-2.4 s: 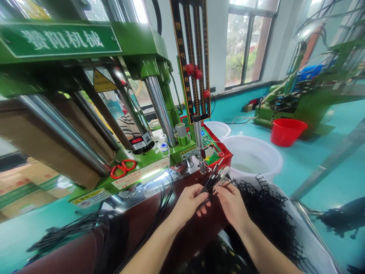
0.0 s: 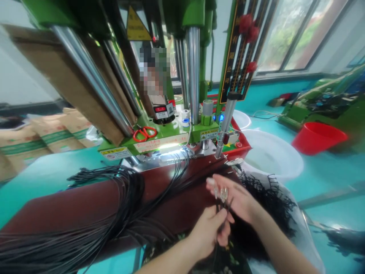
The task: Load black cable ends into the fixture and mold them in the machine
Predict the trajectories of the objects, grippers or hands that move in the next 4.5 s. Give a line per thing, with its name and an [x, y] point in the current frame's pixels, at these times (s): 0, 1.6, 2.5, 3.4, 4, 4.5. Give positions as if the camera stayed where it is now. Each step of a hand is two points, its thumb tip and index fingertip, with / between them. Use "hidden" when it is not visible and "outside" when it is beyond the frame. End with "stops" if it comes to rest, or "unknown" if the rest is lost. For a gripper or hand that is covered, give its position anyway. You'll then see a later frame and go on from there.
bunch of black cables with metal plugs: [221, 202] hidden hidden [203, 182] [202, 184] [198, 184]
right hand: [226, 186]/[215, 176] [221, 180]/[216, 175] [225, 182]/[221, 174] [221, 183]/[218, 177] [217, 189]/[214, 179] [218, 185]/[216, 179]

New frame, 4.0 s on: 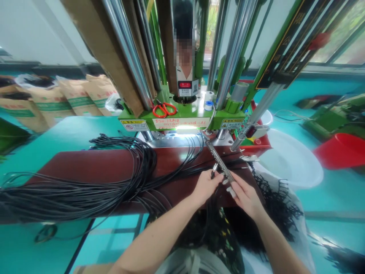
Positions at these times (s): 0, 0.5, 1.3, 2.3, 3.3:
bunch of black cables with metal plugs: [215, 174] [212, 173] [212, 177] [208, 179] [209, 181]
left hand: [224, 174]/[220, 181] [217, 166]/[215, 174] [206, 159]/[207, 167] [203, 158]/[204, 167] [204, 159]/[203, 170]

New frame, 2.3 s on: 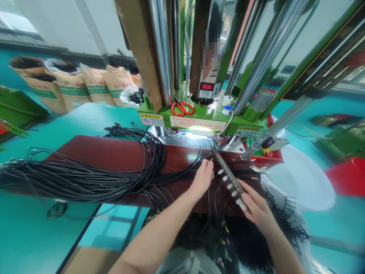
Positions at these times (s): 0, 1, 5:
bunch of black cables with metal plugs: [218, 184] [219, 187] [208, 171]
bunch of black cables with molded plugs: [204, 151] [204, 151] [204, 143]
metal fixture bar: [229, 174] [228, 176] [206, 158]
left hand: [215, 162]/[214, 171] [216, 164]/[214, 174] [207, 136]/[209, 134]
right hand: [242, 191]/[237, 181] [242, 194]/[236, 183] [220, 135]/[218, 132]

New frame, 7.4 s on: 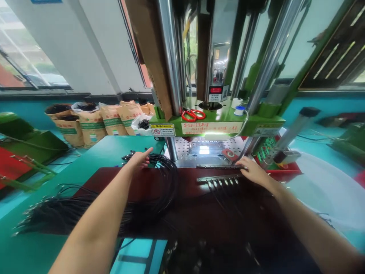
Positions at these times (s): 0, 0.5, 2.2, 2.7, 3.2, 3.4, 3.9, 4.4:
bunch of black cables with metal plugs: [224, 193] [230, 193] [213, 160] [212, 160] [212, 162] [212, 164] stops
left hand: [154, 148]/[149, 157] [229, 220]/[226, 220] [208, 143]/[210, 148] [199, 147]/[199, 145] [201, 145]/[200, 144] [203, 147]/[203, 147] [206, 144]/[204, 142] [208, 145]/[207, 144]
right hand: [242, 170]/[235, 166] [246, 172]/[240, 174] unknown

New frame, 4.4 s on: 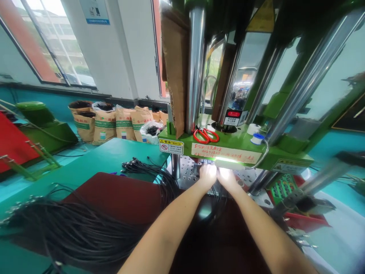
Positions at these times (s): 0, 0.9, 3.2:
bunch of black cables with metal plugs: [217, 195] [216, 191] [224, 210]
right hand: [218, 168]/[216, 168] [217, 169]/[217, 168] outside

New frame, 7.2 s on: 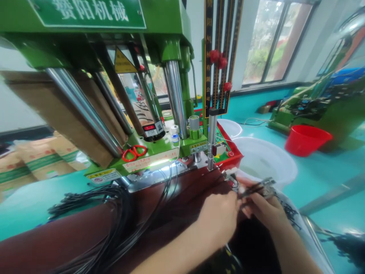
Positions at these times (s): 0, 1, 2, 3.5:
bunch of black cables with metal plugs: [251, 190] [238, 201] [228, 185] [206, 216]
left hand: [237, 200]/[234, 205] [206, 188]/[205, 187] [213, 193]/[211, 196] [215, 222]/[220, 228]
right hand: [248, 192]/[237, 183] [240, 192]/[235, 193] [225, 183]/[225, 184] [206, 204]/[196, 203]

